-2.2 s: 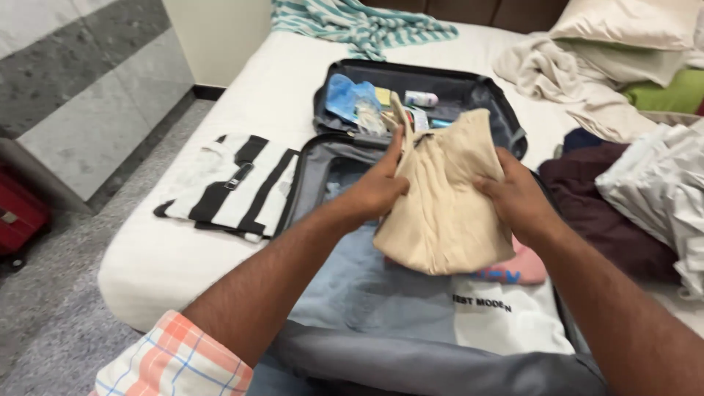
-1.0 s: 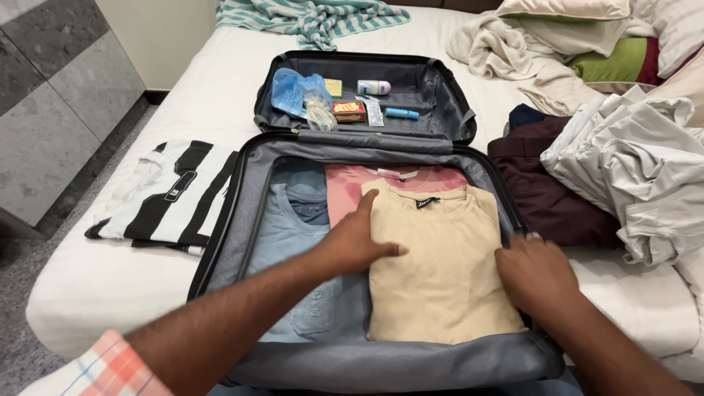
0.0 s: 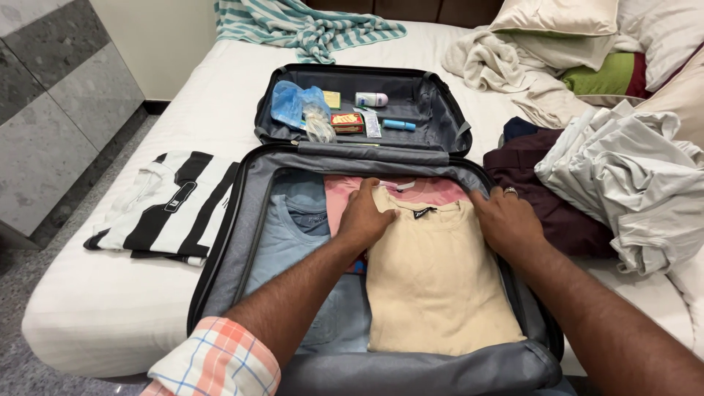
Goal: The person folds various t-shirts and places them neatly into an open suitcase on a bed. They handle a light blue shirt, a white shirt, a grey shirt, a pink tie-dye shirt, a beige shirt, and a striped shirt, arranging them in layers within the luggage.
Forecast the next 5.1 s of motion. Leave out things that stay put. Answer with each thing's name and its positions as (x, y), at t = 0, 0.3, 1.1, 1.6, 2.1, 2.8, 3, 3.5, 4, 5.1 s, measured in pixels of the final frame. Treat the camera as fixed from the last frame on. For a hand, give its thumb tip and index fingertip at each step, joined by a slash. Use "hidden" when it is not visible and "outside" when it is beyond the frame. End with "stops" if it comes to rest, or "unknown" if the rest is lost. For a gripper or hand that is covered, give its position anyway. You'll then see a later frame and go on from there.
beige t-shirt: (438, 275) (438, 277) (436, 277) (434, 281) (436, 285) (435, 281) (443, 275) (432, 278) (431, 279) (432, 289)
left hand: (398, 214)/(375, 180) (397, 217)/(376, 183) (404, 218)/(382, 180) (404, 221)/(383, 188) (399, 216)/(368, 174) (376, 288)/(398, 204) (392, 278)/(395, 200) (378, 221)/(390, 195) (414, 248)/(402, 205) (409, 261)/(404, 218)
right hand: (484, 211)/(482, 201) (477, 217)/(477, 204) (490, 212)/(483, 210) (481, 203)/(482, 195) (481, 236)/(479, 213) (472, 218)/(486, 222) (488, 210)/(493, 212) (407, 209)/(424, 207) (413, 212)/(425, 194) (412, 239)/(416, 213)

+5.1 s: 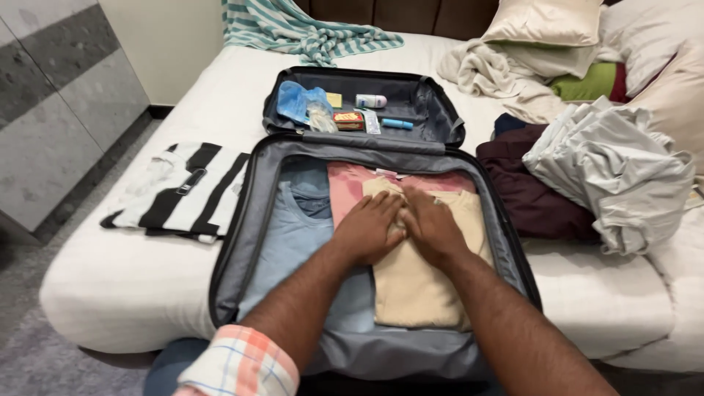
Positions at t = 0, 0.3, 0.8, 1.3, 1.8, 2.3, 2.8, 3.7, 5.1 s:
beige t-shirt: (424, 266) (421, 271) (427, 266) (425, 262) (436, 220) stops
black and white striped t-shirt: (184, 189) (184, 189) (184, 189) (184, 189) (184, 189) (184, 189) (184, 189) (170, 166) (173, 204)
left hand: (403, 234)/(398, 195) (401, 235)/(392, 197) (403, 228)/(379, 185) (393, 212)/(363, 172) (304, 142)/(289, 120) (235, 185)/(230, 169) (235, 190)/(223, 174) (177, 165)/(175, 170) (121, 201)/(76, 176)
right hand: (406, 213)/(410, 191) (397, 220)/(407, 192) (413, 215)/(435, 191) (417, 212)/(439, 191) (334, 190)/(336, 170) (252, 174)/(248, 163) (238, 152)/(232, 147) (223, 131)/(210, 122) (185, 164)/(182, 138)

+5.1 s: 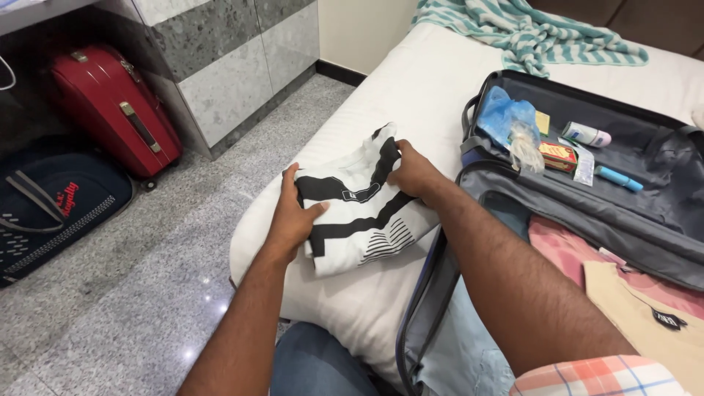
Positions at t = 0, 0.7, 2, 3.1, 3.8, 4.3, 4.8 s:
black and white striped t-shirt: (354, 209) (428, 159) (615, 317) (610, 327) (621, 329) (631, 326) (627, 328)
left hand: (327, 206)/(296, 164) (382, 125)/(399, 134) (606, 234)/(592, 235) (591, 243)/(579, 224) (600, 241)/(578, 230) (653, 306)/(603, 239) (649, 309)/(620, 251)
right hand: (392, 180)/(395, 148) (496, 154)/(516, 108) outside outside outside (677, 310)/outside (700, 322)/outside

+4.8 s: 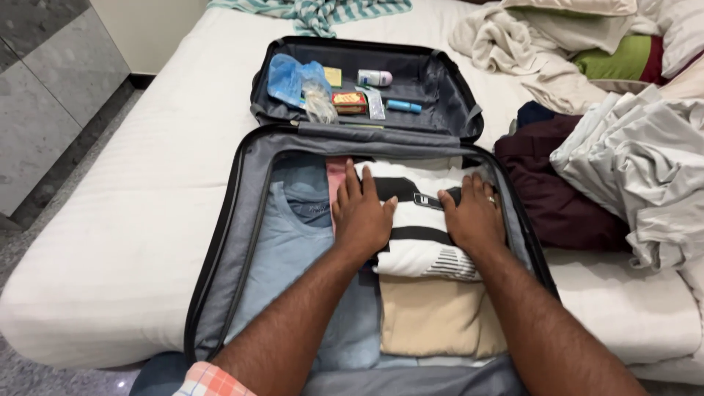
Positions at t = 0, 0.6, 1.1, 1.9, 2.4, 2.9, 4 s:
left hand: (395, 201)/(365, 165) (405, 213)/(399, 179) (404, 209)/(393, 173) (418, 214)/(406, 182) (415, 214)/(401, 183) (410, 210)/(395, 179) (402, 212)/(389, 180)
right hand: (441, 194)/(467, 175) (407, 203)/(425, 179) (439, 202)/(466, 180) (412, 207)/(415, 180) (424, 209)/(449, 185) (445, 210)/(473, 189) (445, 208)/(471, 190)

